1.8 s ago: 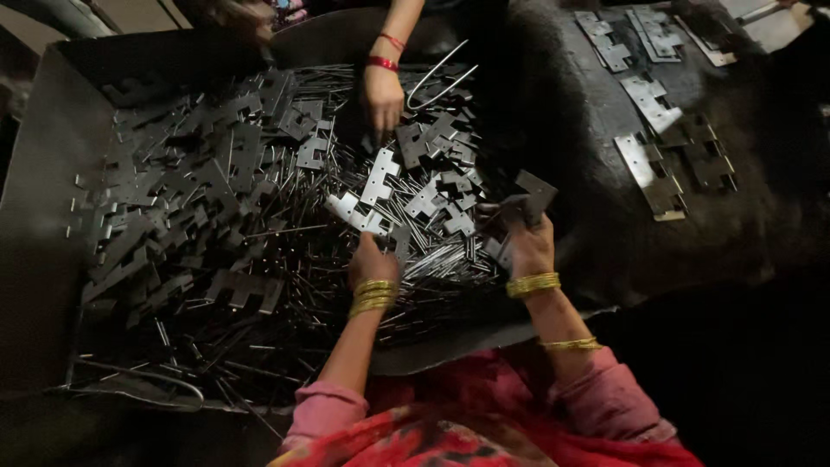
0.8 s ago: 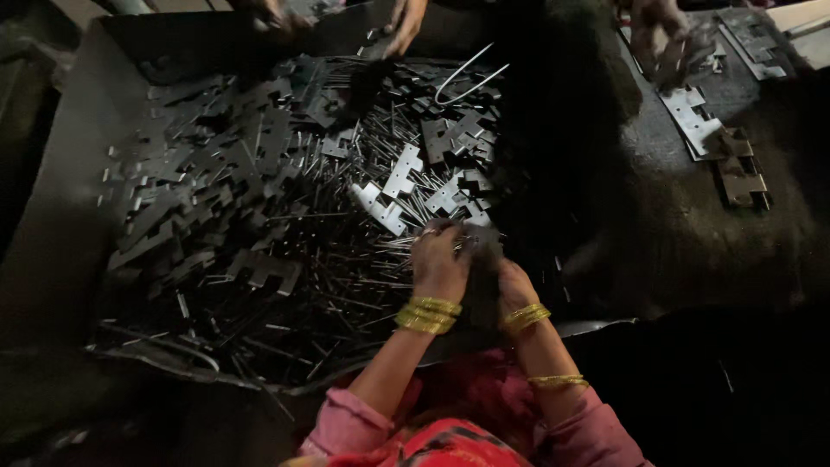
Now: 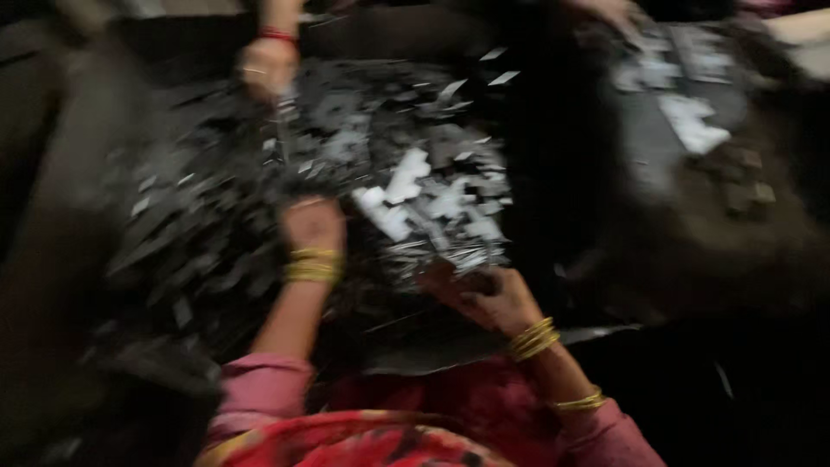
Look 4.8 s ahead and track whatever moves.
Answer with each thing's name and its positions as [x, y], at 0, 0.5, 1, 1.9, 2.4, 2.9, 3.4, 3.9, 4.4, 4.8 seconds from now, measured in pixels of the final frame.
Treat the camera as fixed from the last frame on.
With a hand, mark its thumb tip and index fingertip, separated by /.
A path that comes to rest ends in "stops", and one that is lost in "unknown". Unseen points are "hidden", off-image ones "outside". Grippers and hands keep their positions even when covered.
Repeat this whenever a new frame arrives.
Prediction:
steel hinge: [454, 285] [700, 213] [680, 185] stops
steel hinge: hidden [422, 260] [450, 285] [504, 278] [440, 273] [478, 246] [684, 120] [658, 137] stops
steel hinge: hidden hidden hidden hidden hidden hidden [374, 227] [433, 249] [474, 265] [499, 274]
left hand: [324, 212]/[328, 227] [421, 253]/[423, 243] [431, 293]/[431, 274] [439, 217]/[437, 220] [413, 294]/[402, 277] [336, 270]/[310, 272] [387, 246]/[373, 222] [398, 290]/[389, 272] [412, 211]/[405, 206] [400, 211]/[394, 207]
right hand: [465, 297]/[465, 282] [693, 208]/[740, 204] [472, 238]/[468, 239] [513, 254]/[509, 253] [437, 264]/[436, 260] [505, 264]/[506, 244] [645, 124]/[673, 122] [465, 218]/[462, 215] [488, 202]/[484, 199] [504, 262]/[503, 254]

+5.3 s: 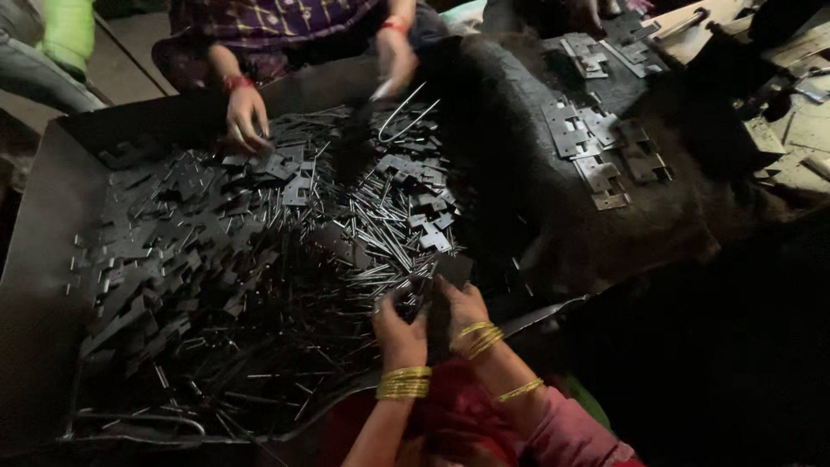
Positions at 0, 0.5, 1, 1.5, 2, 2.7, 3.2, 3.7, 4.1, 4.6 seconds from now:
steel hinge: [445, 288] [493, 278] [678, 144] hidden hidden hidden hidden [697, 127] stops
steel hinge: hidden hidden hidden hidden [396, 296] [396, 296] [396, 296] [470, 263] [398, 312] [363, 305]
left hand: [424, 306]/[409, 293] [457, 285]/[447, 251] [380, 342]/[368, 329] [347, 223]/[347, 226] [277, 215]/[278, 216] [339, 288]/[340, 261] [376, 305]/[378, 306] [381, 302]/[382, 300] [389, 279]/[404, 260] [363, 323]/[335, 301]
right hand: [438, 275]/[435, 272] [523, 284]/[514, 266] [583, 94]/[600, 85] [405, 307]/[402, 298] [400, 329]/[395, 321] [414, 234]/[412, 224] [378, 239]/[380, 231] [461, 245]/[463, 248] [418, 263]/[384, 288] [369, 300]/[365, 292]

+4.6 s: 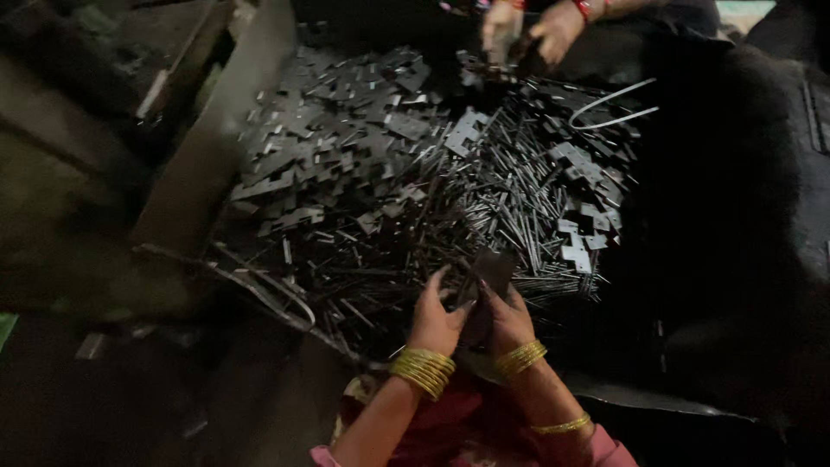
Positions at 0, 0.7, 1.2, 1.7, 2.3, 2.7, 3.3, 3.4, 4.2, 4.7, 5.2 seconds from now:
steel hinge: [485, 288] [606, 280] outside outside stops
steel hinge: hidden hidden hidden [467, 265] [611, 275] [670, 279] [543, 287] [520, 290] [737, 284] outside outside
steel hinge: hidden hidden hidden hidden hidden hidden hidden hidden hidden [412, 253] [548, 278]
left hand: [474, 303]/[452, 269] [424, 178]/[420, 186] [404, 179]/[402, 184] [433, 279]/[435, 273] [477, 271]/[486, 261] [567, 253]/[548, 248] [504, 297]/[494, 273] [493, 296]/[471, 270] [377, 182]/[368, 180] [384, 243]/[387, 227] [538, 288]/[542, 260]
right hand: [485, 283]/[480, 273] [612, 306]/[621, 295] outside [518, 261]/[470, 277] [537, 235]/[539, 234] [653, 272]/[648, 270] [534, 274]/[523, 271] [511, 270]/[507, 266] [687, 331]/[696, 313] outside [545, 305]/[532, 290]

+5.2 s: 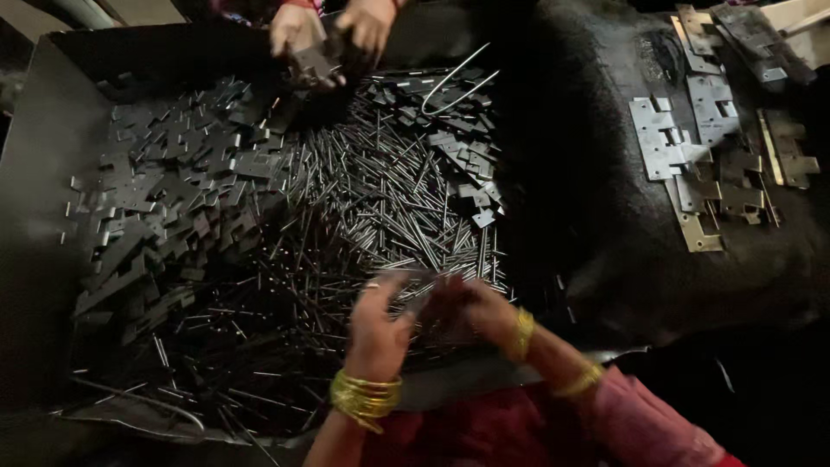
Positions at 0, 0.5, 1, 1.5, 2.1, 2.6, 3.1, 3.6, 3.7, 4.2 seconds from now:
steel hinge: [421, 293] [482, 269] [528, 251] [392, 310] [363, 292] [722, 154] [690, 122] [690, 122] [690, 122] hidden
steel hinge: hidden hidden hidden hidden hidden hidden [410, 283] [485, 267] [497, 265] [541, 256]
left hand: [419, 303]/[414, 273] [417, 237]/[413, 238] [429, 226]/[424, 225] [380, 331]/[362, 314] [275, 231]/[260, 232] [246, 232]/[243, 236] [393, 304]/[392, 303] [364, 329]/[364, 311] [378, 296]/[378, 284] [485, 175]/[473, 187]
right hand: [449, 303]/[434, 291] [478, 211]/[481, 210] [534, 240]/[532, 237] [402, 285]/[394, 290] [393, 300]/[387, 287] [695, 152]/[727, 140] [475, 249]/[446, 270] [463, 238]/[456, 231] [462, 240]/[455, 236] [546, 245]/[538, 241]

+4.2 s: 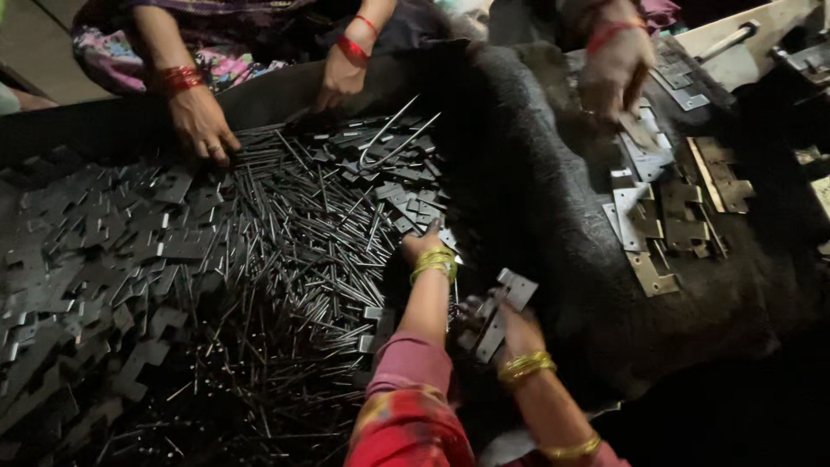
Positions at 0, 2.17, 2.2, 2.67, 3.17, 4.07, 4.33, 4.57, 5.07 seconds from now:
steel hinge: [495, 315] [425, 394] [428, 387] [595, 178] [587, 169] stops
steel hinge: hidden hidden hidden [132, 336] [405, 374] [461, 306] [446, 298] [433, 342] [389, 345]
notched hinge leaf: hidden hidden hidden hidden hidden [383, 314] [337, 301] [368, 331] [363, 354]
left hand: [437, 219]/[427, 232] [206, 332]/[211, 346] [190, 337]/[181, 355] [155, 363]/[138, 368] [382, 373]/[388, 348] [377, 312]/[373, 309] [320, 330]/[320, 308] [351, 353]/[348, 331] [363, 396]/[330, 359]
right hand: [502, 292]/[494, 288] [450, 396]/[440, 379] [452, 388]/[445, 371] [601, 191]/[647, 183] [421, 340]/[394, 347] [452, 315]/[451, 312] [436, 302]/[441, 296] [432, 316]/[428, 317] [386, 333]/[386, 319]

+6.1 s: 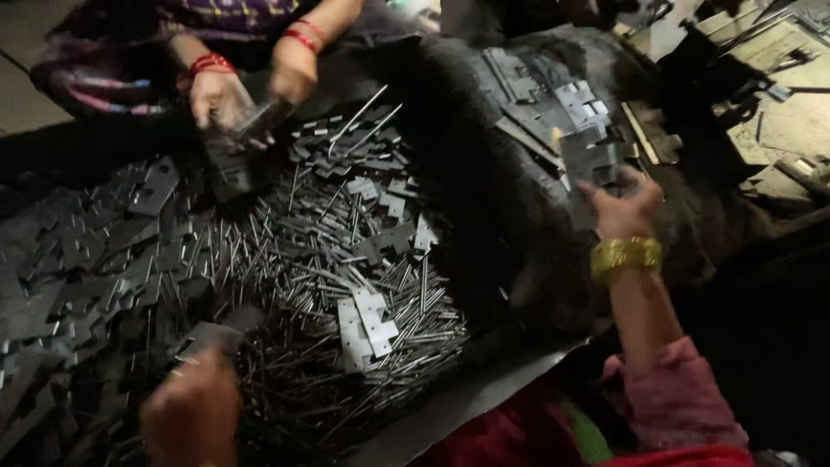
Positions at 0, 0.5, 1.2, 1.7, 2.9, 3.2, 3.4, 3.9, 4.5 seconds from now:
steel hinge: [590, 158] [601, 94] hidden hidden hidden hidden hidden hidden hidden
steel hinge: [214, 340] [323, 322] [439, 302] [433, 292] [375, 377] [400, 368] [489, 246] [483, 204] [538, 151]
left hand: [219, 359]/[209, 357] [303, 382]/[298, 373] [384, 412]/[394, 392] [352, 283]/[352, 283] [368, 412]/[364, 394] [384, 378]/[382, 359] [371, 307]/[371, 281] [374, 291]/[371, 283] [273, 371]/[272, 352]
right hand: [585, 185]/[621, 176] [607, 101]/[634, 95] [427, 329]/[414, 304] [420, 308]/[420, 305] [369, 366]/[365, 350] [427, 386]/[411, 355] [504, 272]/[504, 246] [472, 193]/[486, 178] [402, 248]/[405, 248]

